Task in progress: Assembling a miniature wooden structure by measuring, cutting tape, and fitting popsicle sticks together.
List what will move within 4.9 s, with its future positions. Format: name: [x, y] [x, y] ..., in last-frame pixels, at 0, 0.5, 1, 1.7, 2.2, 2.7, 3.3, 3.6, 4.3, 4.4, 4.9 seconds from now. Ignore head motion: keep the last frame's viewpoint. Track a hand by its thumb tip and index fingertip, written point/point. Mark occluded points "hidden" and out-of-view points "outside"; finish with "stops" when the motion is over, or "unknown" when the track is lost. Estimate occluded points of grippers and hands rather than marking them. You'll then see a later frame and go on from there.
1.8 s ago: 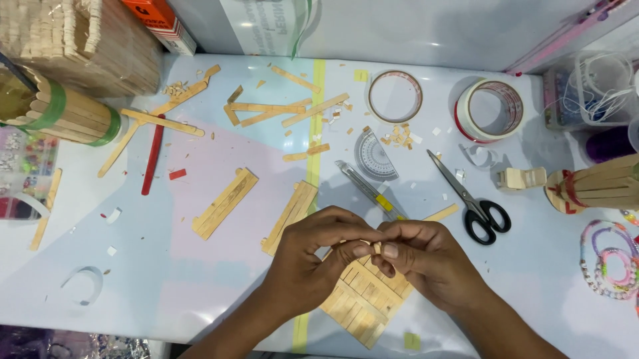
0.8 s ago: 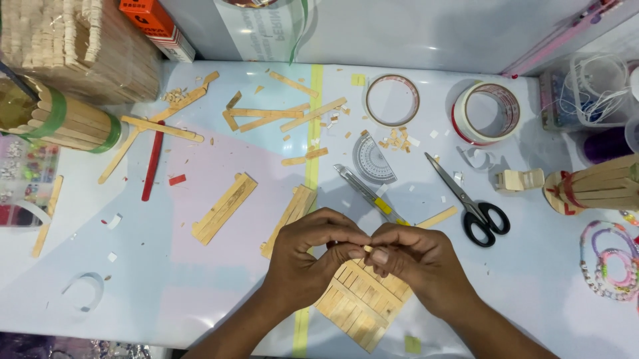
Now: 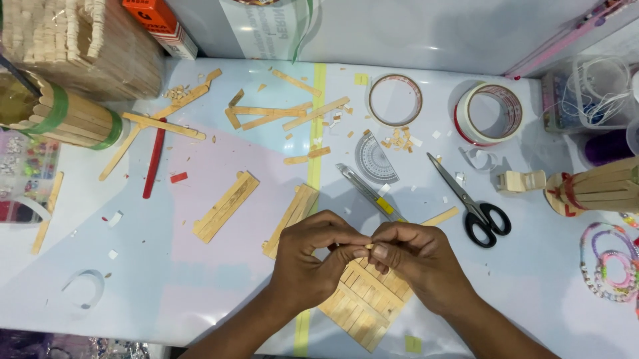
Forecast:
thin white tape roll: [395, 101] [395, 101] [395, 101] [395, 101] [395, 101] [398, 99] [428, 121] [421, 171] [368, 217] [367, 218] [352, 223]
tiny wooden stick piece: [369, 246] [363, 235] [367, 241] [375, 256] [508, 184] [473, 171] [454, 177] [439, 199] [386, 256] [385, 257] [372, 264]
left hand: [368, 246]/[371, 240] [359, 236]/[362, 231] [362, 240]/[363, 240] [370, 255]/[374, 257] [349, 220]/[360, 211] [380, 133]/[384, 124] [388, 141]/[399, 141] [377, 181]/[390, 180] [353, 188]/[362, 176] [351, 186]/[361, 176] [341, 184]/[346, 174]
right hand: [374, 249]/[370, 255] [368, 251]/[370, 229] [371, 252]/[370, 231] [377, 262]/[373, 238] [509, 189]/[505, 178] [471, 177]/[472, 168] [455, 182]/[451, 174] [440, 204]/[435, 194] [387, 264]/[382, 251] [386, 266]/[380, 253] [374, 270]/[368, 260]

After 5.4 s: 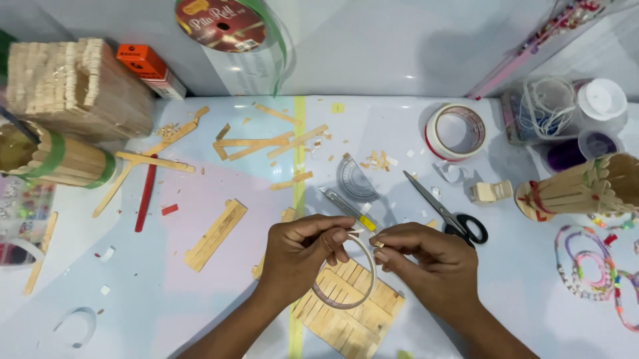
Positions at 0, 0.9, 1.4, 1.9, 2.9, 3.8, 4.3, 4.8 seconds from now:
thin white tape roll: [342, 271] [367, 248] [361, 246] [370, 249] [370, 255] [369, 261] [369, 248] [363, 256]
tiny wooden stick piece: [378, 243] [382, 239] [380, 240] [373, 248] [368, 249] [363, 254] [351, 244] [345, 241]
left hand: [345, 231]/[354, 223] [356, 246]/[369, 230] [358, 247]/[365, 235] [360, 249]/[365, 239] [363, 251]/[366, 238] [364, 253]/[362, 244] [352, 247]/[356, 226] [354, 244]/[336, 252]
right hand: [377, 255]/[377, 244] [387, 246]/[382, 236] [383, 249]/[382, 236] [378, 254]/[374, 240] [373, 254]/[370, 241] [369, 255]/[362, 249] [361, 262]/[365, 231] [386, 232]/[364, 230]

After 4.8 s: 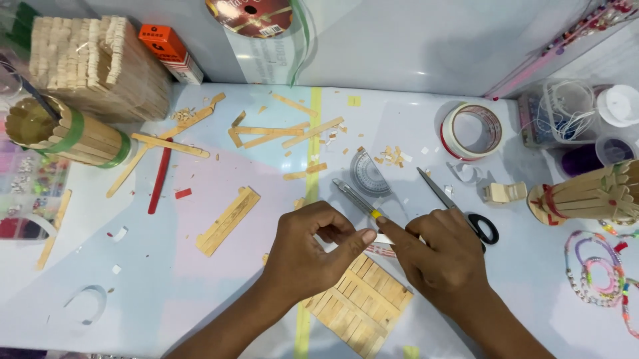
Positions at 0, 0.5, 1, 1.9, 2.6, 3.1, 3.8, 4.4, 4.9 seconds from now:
thin white tape roll: [383, 246] [383, 232] [383, 214] [372, 215] stops
black-handled scissors: [458, 213] [458, 213] [458, 213] [458, 218] [407, 290] [379, 287] [370, 270] stops
tiny wooden stick piece: [360, 232] [354, 228] [349, 224] [354, 225] [346, 217] [351, 220] [356, 229] [357, 232] [359, 233]
left hand: [371, 235]/[353, 242] [349, 222]/[352, 229] [342, 222]/[350, 230] [347, 222]/[355, 229] [339, 214]/[349, 226] [344, 218]/[352, 226] [352, 226]/[355, 236] stops
right hand: [403, 225]/[381, 222] [410, 212]/[392, 210] [407, 207]/[404, 197] [470, 250]/[469, 223] [406, 344]/[392, 303] [378, 321]/[365, 292] [366, 304]/[355, 279] [366, 298]/[354, 272] [365, 296]/[354, 271]

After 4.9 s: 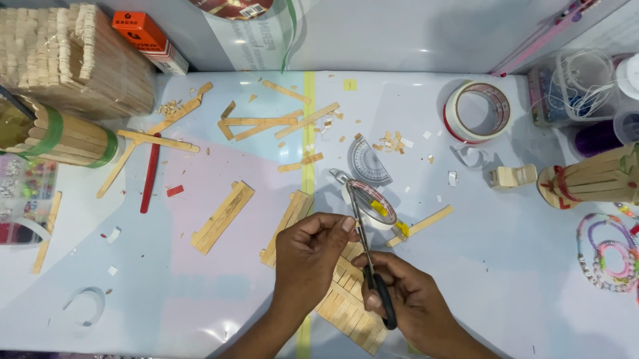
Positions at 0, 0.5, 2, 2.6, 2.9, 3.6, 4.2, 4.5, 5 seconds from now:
thin white tape roll: [370, 204] [368, 203] [383, 115] [398, 107] stops
black-handled scissors: [369, 262] [369, 261] [474, 197] [469, 204] stops
square popsicle-stick panel: [354, 297] [354, 297] [354, 297] [354, 297] [351, 298] [304, 266] [309, 244] stops
narrow popsicle-stick panel: [287, 226] [287, 226] [287, 226] [287, 226] [269, 242] [235, 196] stops
left hand: [351, 221]/[355, 231] [351, 221]/[355, 227] [377, 164]/[363, 164] [371, 133]/[366, 146] [360, 149]/[352, 153] [284, 218]/[283, 218] [333, 262]/[327, 264] stops
right hand: [366, 291]/[354, 265] [364, 293]/[352, 264] [455, 234]/[463, 188] [457, 239]/[470, 220] [414, 305]/[407, 252] [344, 310]/[359, 222] [371, 226]/[365, 214] [368, 224]/[363, 213] [367, 223]/[362, 212]

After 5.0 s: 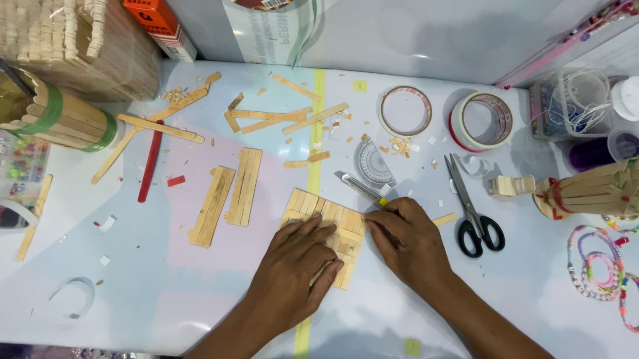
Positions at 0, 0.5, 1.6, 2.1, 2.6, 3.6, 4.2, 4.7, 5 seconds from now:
tiny wooden stick piece: hidden hidden hidden hidden [350, 260] [350, 265] [350, 259] [316, 242] [319, 239]
left hand: [337, 264]/[331, 264] [338, 265]/[330, 266] [336, 265]/[330, 267] [326, 254]/[329, 254] [344, 260]/[348, 259] [354, 275]/[348, 258] [349, 264]/[349, 255] [312, 240]/[318, 238] [316, 242]/[312, 226]
right hand: [371, 223]/[367, 213] [371, 229]/[366, 218] [371, 226]/[364, 219] [372, 238]/[365, 224] [350, 270]/[351, 258] [354, 272]/[351, 265] [352, 280]/[359, 263] [478, 240]/[488, 214] [462, 237]/[473, 218]

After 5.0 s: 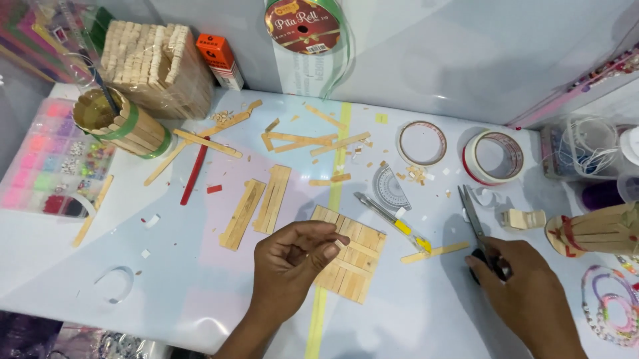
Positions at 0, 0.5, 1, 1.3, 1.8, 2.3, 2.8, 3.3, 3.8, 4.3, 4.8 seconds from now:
black-handled scissors: [481, 242] [480, 239] [494, 239] [418, 281] [386, 275] [383, 273] [381, 272] [379, 271] [380, 275] [395, 263] [458, 232]
tiny wooden stick piece: [339, 244] [335, 242] [340, 247] [358, 247] [356, 250] [358, 250] [357, 250] [356, 250] [356, 253] [345, 236] [287, 213]
left hand: [336, 247]/[334, 233] [331, 246]/[325, 222] [341, 251]/[329, 222] [356, 251]/[346, 216] [356, 254]/[337, 202] [360, 253]/[340, 201] [356, 253]/[338, 202] [355, 254]/[335, 202] [356, 258]/[336, 207] [342, 239]/[326, 196] [282, 215]/[261, 179]
right hand: [473, 262]/[484, 245] [488, 259]/[487, 233] [496, 273]/[499, 243] [426, 338]/[422, 281] [395, 328]/[389, 275] [395, 320]/[385, 272] [392, 319]/[380, 271] [390, 317]/[379, 269] [384, 326]/[378, 272] [396, 316]/[395, 260] [466, 272]/[460, 231]

